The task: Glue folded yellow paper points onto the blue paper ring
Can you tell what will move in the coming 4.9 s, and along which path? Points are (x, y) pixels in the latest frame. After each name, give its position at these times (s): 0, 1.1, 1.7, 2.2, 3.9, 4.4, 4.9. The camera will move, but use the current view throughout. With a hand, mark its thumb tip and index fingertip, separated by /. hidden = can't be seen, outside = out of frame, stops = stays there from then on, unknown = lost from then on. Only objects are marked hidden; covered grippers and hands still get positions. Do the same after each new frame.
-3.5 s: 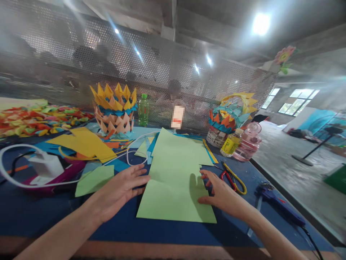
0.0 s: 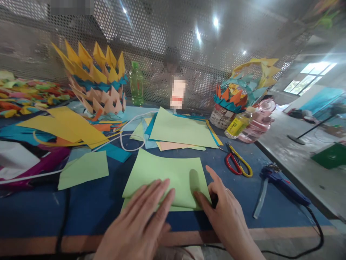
left hand: (159, 218)/(178, 193) (176, 241)/(179, 207) (171, 245)/(177, 214) (169, 235)/(178, 209) outside/(127, 212) (158, 242)/(165, 208) (123, 241)/(125, 211)
right hand: (200, 188)/(207, 167) (198, 216)/(184, 199) (188, 232)/(180, 206) (190, 232)/(183, 205) unknown

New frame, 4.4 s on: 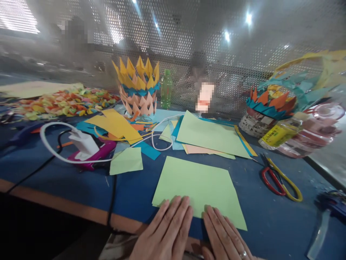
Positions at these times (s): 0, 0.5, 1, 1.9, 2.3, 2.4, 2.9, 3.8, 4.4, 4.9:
light green paper sheet: (198, 188) (199, 187) (199, 189) (194, 186) (192, 190) (193, 191) (198, 200) (206, 205) (209, 209) (212, 205)
left hand: (187, 242)/(194, 210) (157, 230)/(158, 202) (160, 189)/(156, 168) (159, 164)/(152, 150) (169, 174)/(161, 152) (171, 178)/(163, 153) (170, 182)/(168, 154) (180, 210)/(183, 180) (189, 246)/(197, 229) unknown

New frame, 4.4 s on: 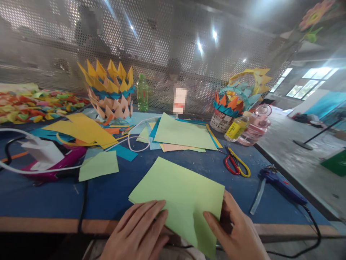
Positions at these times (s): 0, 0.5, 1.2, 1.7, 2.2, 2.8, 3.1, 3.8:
light green paper sheet: (181, 196) (182, 191) (184, 182) (173, 194) (174, 186) stops
right hand: (209, 210)/(208, 192) (232, 210)/(232, 184) (221, 184)/(203, 172) (212, 209)/(193, 203) (199, 186)/(205, 196) (196, 189)/(200, 195) (198, 188)/(201, 194) (197, 187)/(205, 202)

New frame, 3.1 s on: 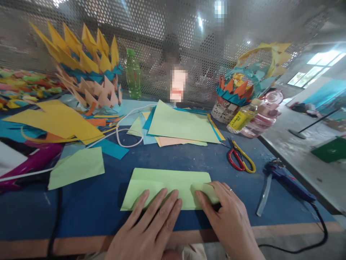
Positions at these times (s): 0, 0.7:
right hand: (200, 190)/(203, 197) (198, 190)/(208, 206)

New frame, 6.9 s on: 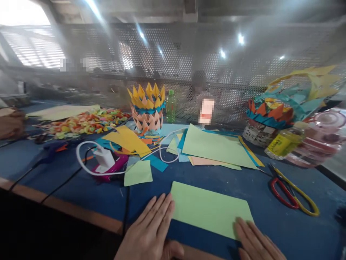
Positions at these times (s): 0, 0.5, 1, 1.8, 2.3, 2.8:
light green paper sheet: (210, 209) (208, 209) (207, 208) (209, 207) (195, 150) (188, 149)
red and yellow scissors: (290, 191) (290, 191) (290, 191) (284, 182) (262, 202) (235, 203)
left hand: (178, 240)/(177, 205) (133, 174)/(142, 174) (158, 174)/(157, 173) (203, 203)/(203, 192) (204, 151)/(199, 149) (194, 146)/(193, 145)

